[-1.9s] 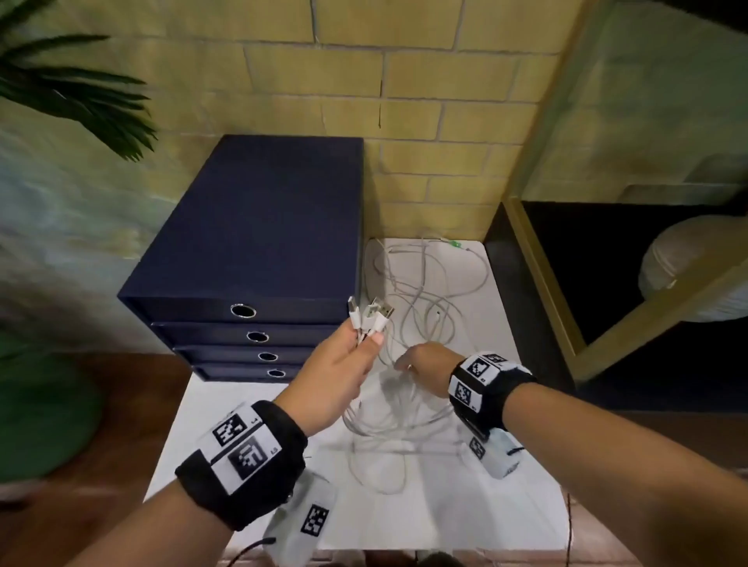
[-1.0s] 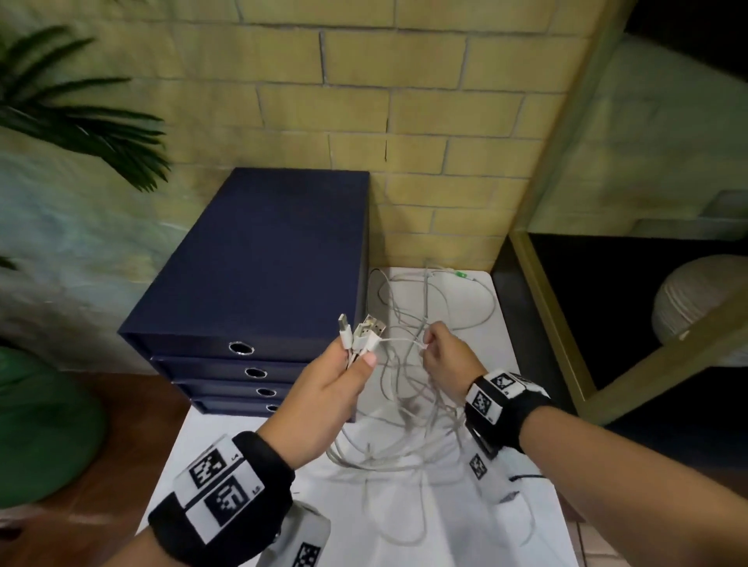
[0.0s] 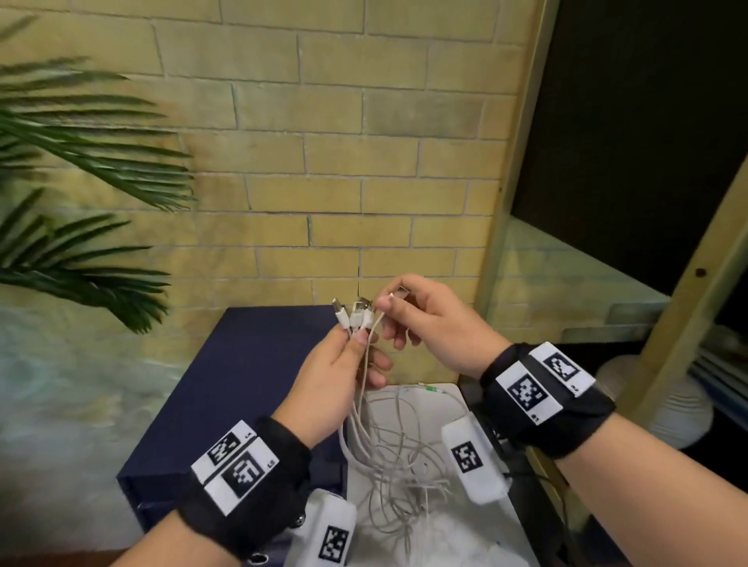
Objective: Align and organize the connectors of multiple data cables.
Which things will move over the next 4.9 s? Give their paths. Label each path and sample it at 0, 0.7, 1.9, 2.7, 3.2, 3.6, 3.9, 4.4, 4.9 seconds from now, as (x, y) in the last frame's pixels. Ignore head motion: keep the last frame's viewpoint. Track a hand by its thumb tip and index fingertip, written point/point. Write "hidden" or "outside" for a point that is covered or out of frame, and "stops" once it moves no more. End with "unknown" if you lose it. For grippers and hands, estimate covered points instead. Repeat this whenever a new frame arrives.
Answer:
bundle of white data cables: (368, 433) (364, 438) (361, 442) (337, 456) (345, 468) (350, 454) (363, 420) (376, 418) outside
left hand: (361, 329)/(382, 339) (367, 335)/(386, 348) (352, 332)/(370, 332) (304, 313)/(318, 327) (299, 316)/(314, 330) (309, 315)/(323, 330) (297, 309)/(307, 332) (312, 335)/(319, 360) (362, 509)/(371, 520)
right hand: (378, 299)/(377, 308) (371, 302)/(370, 307) (368, 362)/(371, 368) (473, 334)/(463, 347) (472, 360)/(461, 368) (358, 478)/(328, 420) (405, 424)/(418, 428) (467, 359)/(463, 355) outside

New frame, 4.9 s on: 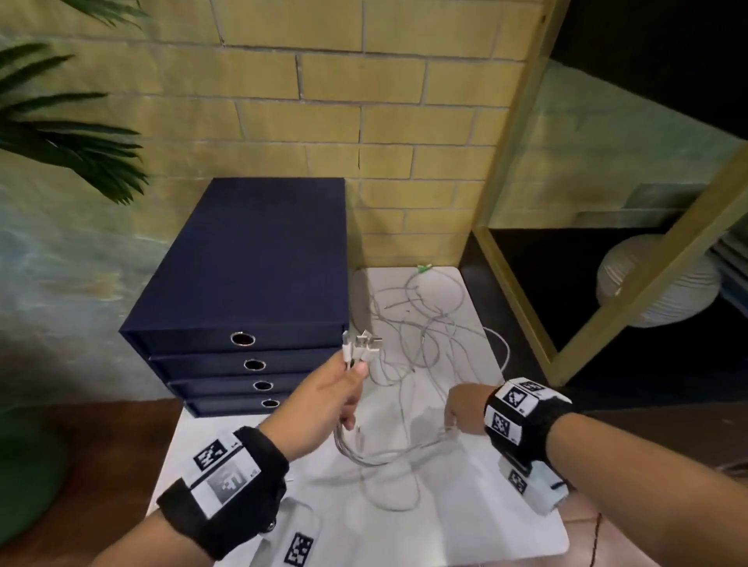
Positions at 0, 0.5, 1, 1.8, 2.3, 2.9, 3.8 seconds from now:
bundle of white data cables: (374, 438) (343, 471) (348, 470) (367, 404) (368, 393) (367, 388) (366, 383)
left hand: (364, 362)/(373, 370) (343, 391)/(339, 411) (334, 386)/(336, 403) (352, 314)/(349, 320) (355, 280)/(374, 302) (333, 249)/(323, 289) (310, 245)/(310, 286)
right hand: (452, 413)/(447, 414) (376, 459)/(353, 440) (368, 432)/(367, 432) (370, 310)/(366, 304) (369, 273)/(375, 255) (416, 312)/(419, 326) (474, 238)/(456, 239)

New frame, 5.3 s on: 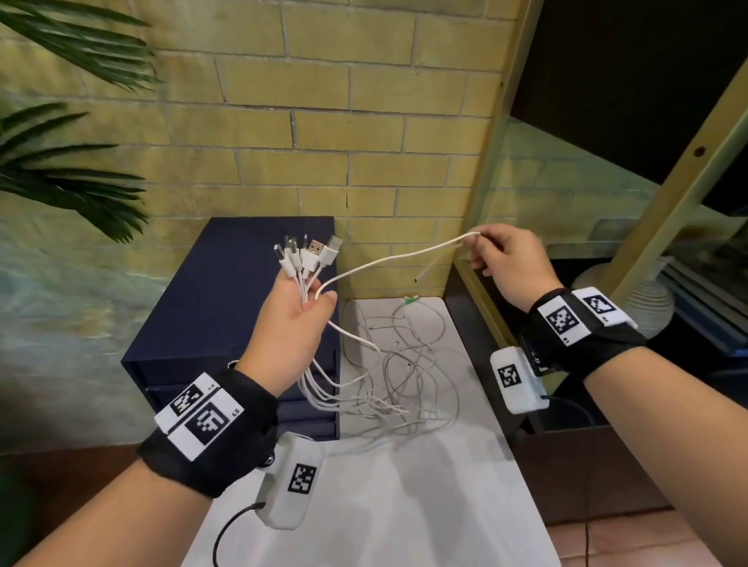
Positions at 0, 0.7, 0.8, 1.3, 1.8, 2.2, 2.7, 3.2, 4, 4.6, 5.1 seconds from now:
bundle of white data cables: (362, 392) (358, 389) (361, 392) (339, 401) (358, 442) (358, 437) (361, 430) (372, 409) (388, 403) (369, 397) (372, 399)
left hand: (335, 288)/(321, 284) (329, 276)/(322, 288) (328, 281)/(329, 289) (331, 292)/(320, 316) (341, 323)/(344, 335) (347, 336)/(356, 347) (341, 330)/(349, 335) (344, 310)/(349, 303) (387, 332)/(391, 332) (369, 292)/(364, 294) (343, 285)/(342, 287)
right hand: (473, 236)/(459, 241) (461, 343)/(454, 318) (453, 344)/(442, 325) (385, 411)/(361, 393) (432, 441)/(421, 445) (382, 418)/(360, 407) (398, 305)/(392, 299) (401, 281)/(400, 284) (447, 230)/(441, 222) (366, 388)/(364, 394) (459, 332)/(449, 329)

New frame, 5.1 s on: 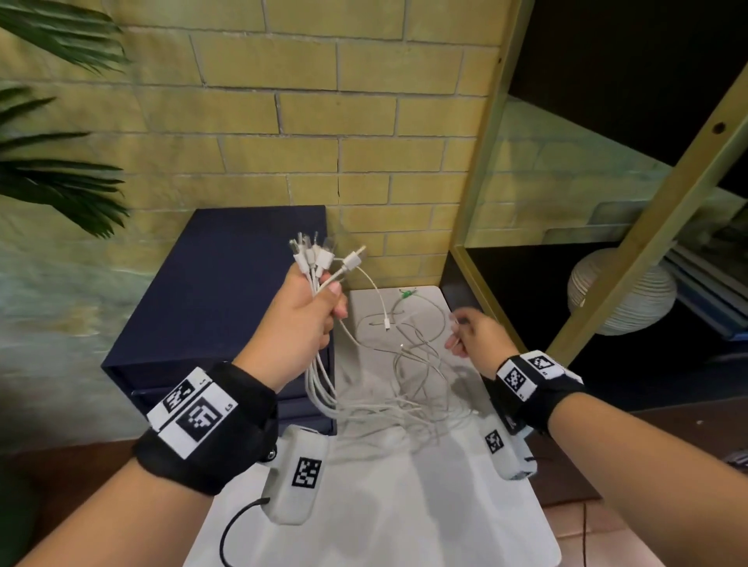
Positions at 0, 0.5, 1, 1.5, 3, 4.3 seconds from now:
bundle of white data cables: (368, 397) (378, 406) (386, 403) (391, 396) (382, 395) (363, 387)
left hand: (334, 280)/(333, 283) (338, 310)/(339, 310) (382, 307)/(391, 290) (393, 302)/(405, 299) (361, 295)/(379, 301) (303, 253)/(305, 279)
right hand: (457, 324)/(447, 321) (443, 256)/(437, 240) (428, 229)/(430, 215) (419, 245)/(418, 231) (421, 270)/(408, 289) (451, 309)/(447, 313)

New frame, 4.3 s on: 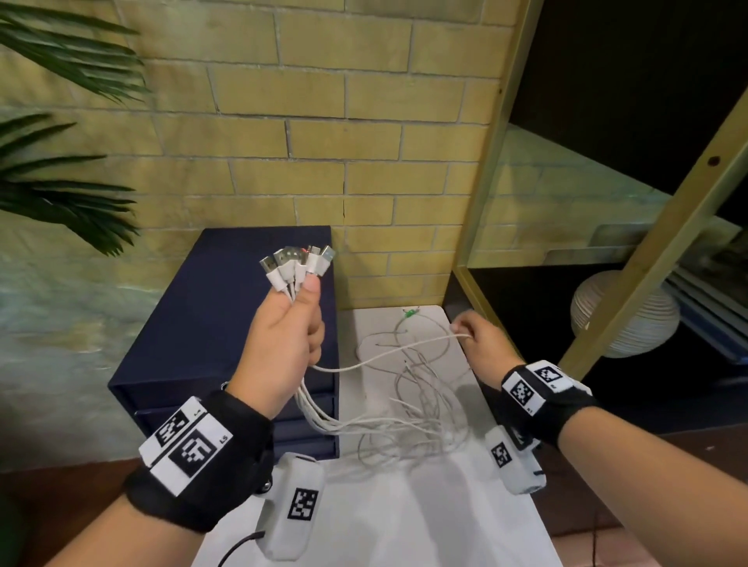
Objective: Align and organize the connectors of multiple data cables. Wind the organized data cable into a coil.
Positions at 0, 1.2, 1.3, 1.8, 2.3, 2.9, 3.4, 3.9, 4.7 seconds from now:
bundle of white data cables: (368, 409) (358, 421) (353, 424) (364, 371) (388, 312) (382, 369) (359, 341) (403, 288) (398, 327)
left hand: (312, 276)/(315, 301) (326, 288)/(338, 283) (340, 288)/(349, 286) (317, 246)/(321, 274) (302, 237)/(309, 267) (313, 252)/(320, 271) (304, 249)/(321, 272) (319, 298)/(293, 287) (439, 331)/(415, 310)
right hand: (455, 330)/(451, 334) (416, 379)/(397, 350) (371, 410)/(352, 352) (399, 395)/(403, 399) (496, 243)/(470, 224) (445, 390)/(442, 360) (351, 374)/(355, 375) (424, 236)/(450, 279) (389, 219)/(396, 223)

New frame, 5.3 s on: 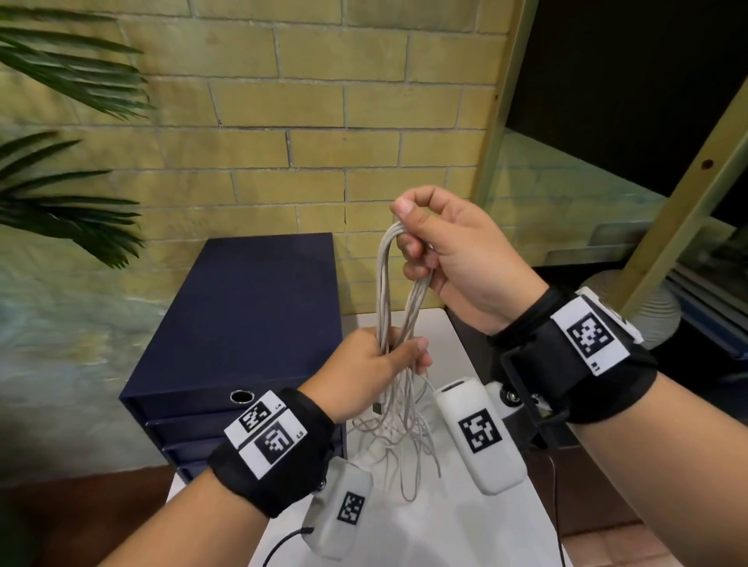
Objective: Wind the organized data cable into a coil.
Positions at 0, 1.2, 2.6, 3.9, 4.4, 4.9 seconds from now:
bundle of white data cables: (397, 333) (405, 341) (363, 311) (386, 328) (390, 337) (390, 338)
left hand: (424, 337)/(426, 368) (432, 337)/(426, 394) (379, 276)/(398, 303) (399, 331)/(402, 358) (403, 340)/(402, 369) (412, 339)/(410, 362)
right hand: (397, 205)/(402, 210) (390, 184)/(393, 211) (375, 363)/(359, 339) (402, 283)/(394, 222) (412, 280)/(392, 248) (399, 231)/(390, 254)

